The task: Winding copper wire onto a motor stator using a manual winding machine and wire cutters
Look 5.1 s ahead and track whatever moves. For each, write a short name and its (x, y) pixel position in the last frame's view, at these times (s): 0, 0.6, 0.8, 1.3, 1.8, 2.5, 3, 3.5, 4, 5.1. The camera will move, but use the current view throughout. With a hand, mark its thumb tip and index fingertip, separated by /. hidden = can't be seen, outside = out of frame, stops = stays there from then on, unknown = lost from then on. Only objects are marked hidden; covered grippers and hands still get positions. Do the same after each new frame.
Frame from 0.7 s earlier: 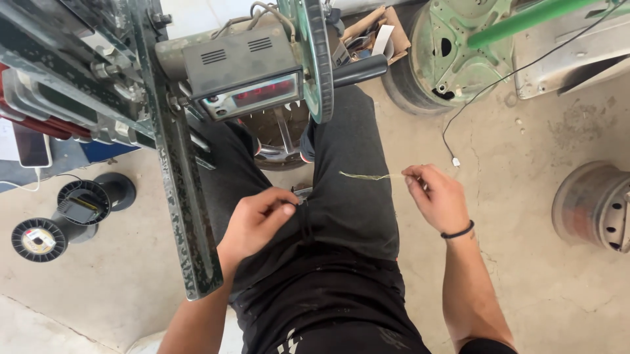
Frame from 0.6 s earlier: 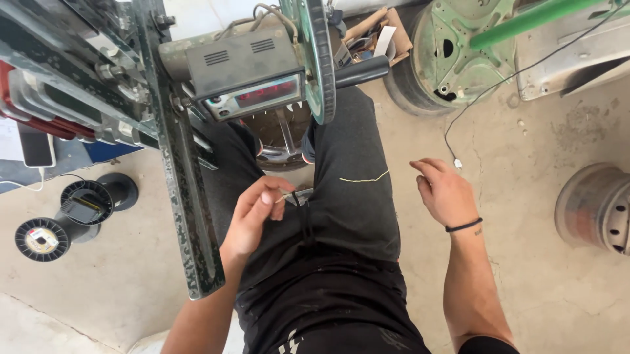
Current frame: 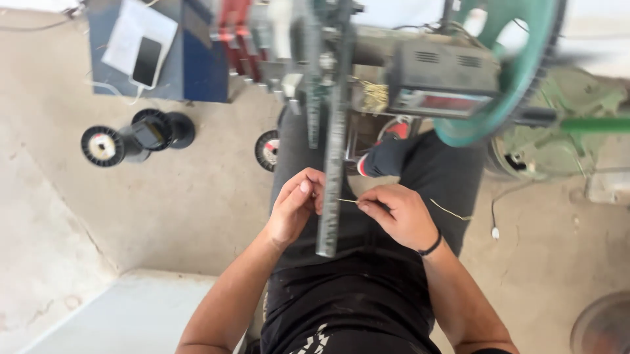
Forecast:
short pale yellow tie string: (348, 201) (302, 197) (305, 184) (269, 130) (221, 60) (221, 68) (215, 56) (217, 66) (216, 71) (225, 72)
left hand: (304, 182)/(328, 186) (307, 204)/(307, 193) (280, 183)/(281, 178) (223, 65)/(233, 70) (226, 61)/(252, 60) (237, 49)/(264, 46) (230, 45)/(234, 46) (216, 95)/(226, 81) (217, 100)/(219, 102) (237, 90)/(242, 78)
right hand: (361, 205)/(358, 201) (319, 194)/(319, 193) (329, 189)/(328, 185) (365, 192)/(364, 197) (232, 180)/(233, 171) (202, 57)/(216, 58) (195, 50)/(227, 73) (229, 88)/(262, 82) (228, 90)/(255, 83) (221, 68)/(212, 55)

